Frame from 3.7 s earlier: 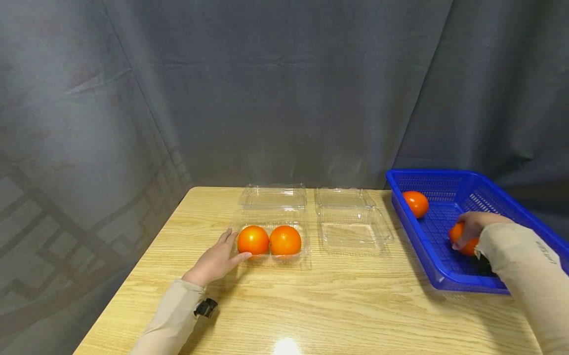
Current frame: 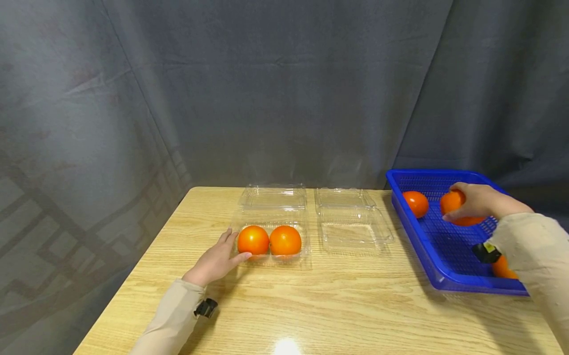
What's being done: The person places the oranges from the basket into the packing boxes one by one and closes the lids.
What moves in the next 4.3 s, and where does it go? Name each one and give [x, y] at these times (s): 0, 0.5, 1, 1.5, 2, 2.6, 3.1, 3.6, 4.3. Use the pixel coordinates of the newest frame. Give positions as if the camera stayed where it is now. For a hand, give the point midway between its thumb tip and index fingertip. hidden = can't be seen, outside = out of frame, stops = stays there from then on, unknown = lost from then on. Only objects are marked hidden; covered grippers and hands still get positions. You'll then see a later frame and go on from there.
orange: hidden [457, 206] [452, 202] [445, 200] [438, 198] [433, 197] [428, 198] [422, 198] [412, 200]

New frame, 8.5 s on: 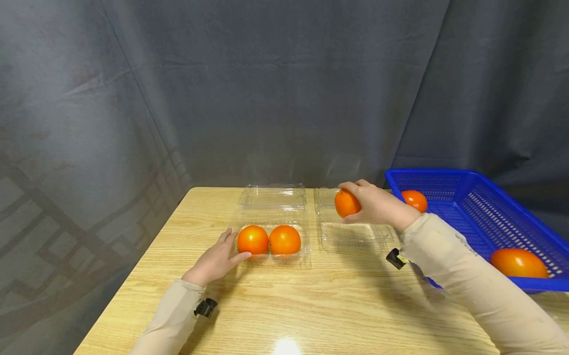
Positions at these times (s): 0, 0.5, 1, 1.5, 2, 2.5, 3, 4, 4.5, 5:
orange: [349, 203] [345, 205] [340, 206] [333, 206] [327, 208] [320, 209] [315, 209] [309, 207] [302, 205] [296, 207]
right hand: [346, 205] [341, 207] [337, 208] [329, 209] [323, 210] [317, 209] [311, 209] [305, 207] [299, 204] [292, 205]

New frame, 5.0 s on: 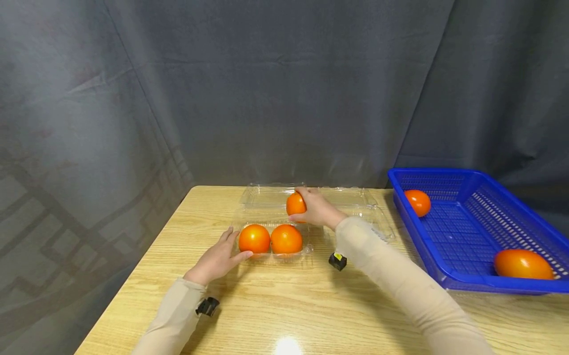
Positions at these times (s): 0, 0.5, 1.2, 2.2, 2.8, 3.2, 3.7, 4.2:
orange: [298, 206] [290, 206] [281, 207] [272, 210] [270, 217] [269, 224] stops
right hand: [294, 204] [286, 205] [276, 205] [268, 211] [266, 216] [268, 221] [274, 219] [292, 207]

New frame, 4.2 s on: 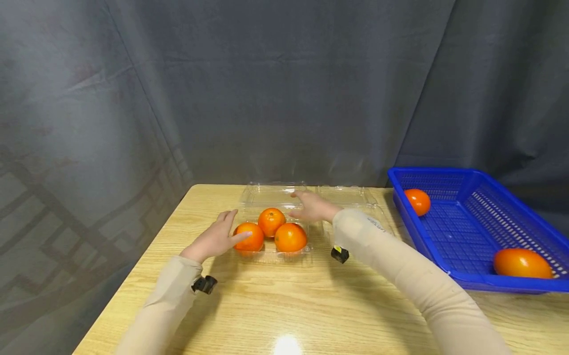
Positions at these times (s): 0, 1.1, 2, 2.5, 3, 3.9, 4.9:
clear plastic clamshell box lid: [275, 194] [275, 194] [276, 195] [276, 192] [277, 189] [277, 181] [276, 177]
left hand: [244, 222] [248, 195] unknown
right hand: [291, 206] [297, 201] [299, 199] [300, 199] [302, 196] [306, 191] [308, 191]

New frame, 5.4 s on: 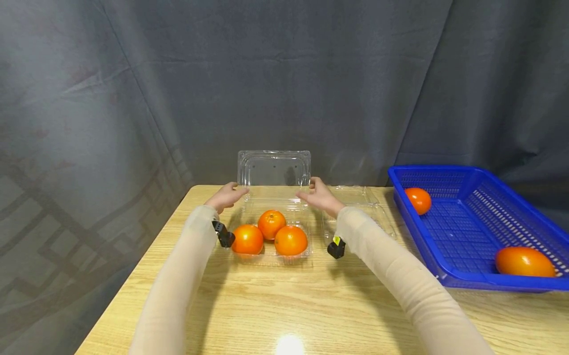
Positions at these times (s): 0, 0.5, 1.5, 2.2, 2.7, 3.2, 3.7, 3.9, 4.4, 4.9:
left hand: [244, 186] [242, 180] [239, 164] [239, 159] [241, 160] [240, 163] [238, 165] [237, 167] [235, 171] [233, 174]
right hand: [307, 185] [309, 179] [309, 165] [309, 164] [309, 165] [311, 167] [310, 170] [310, 172] [310, 175] [310, 179]

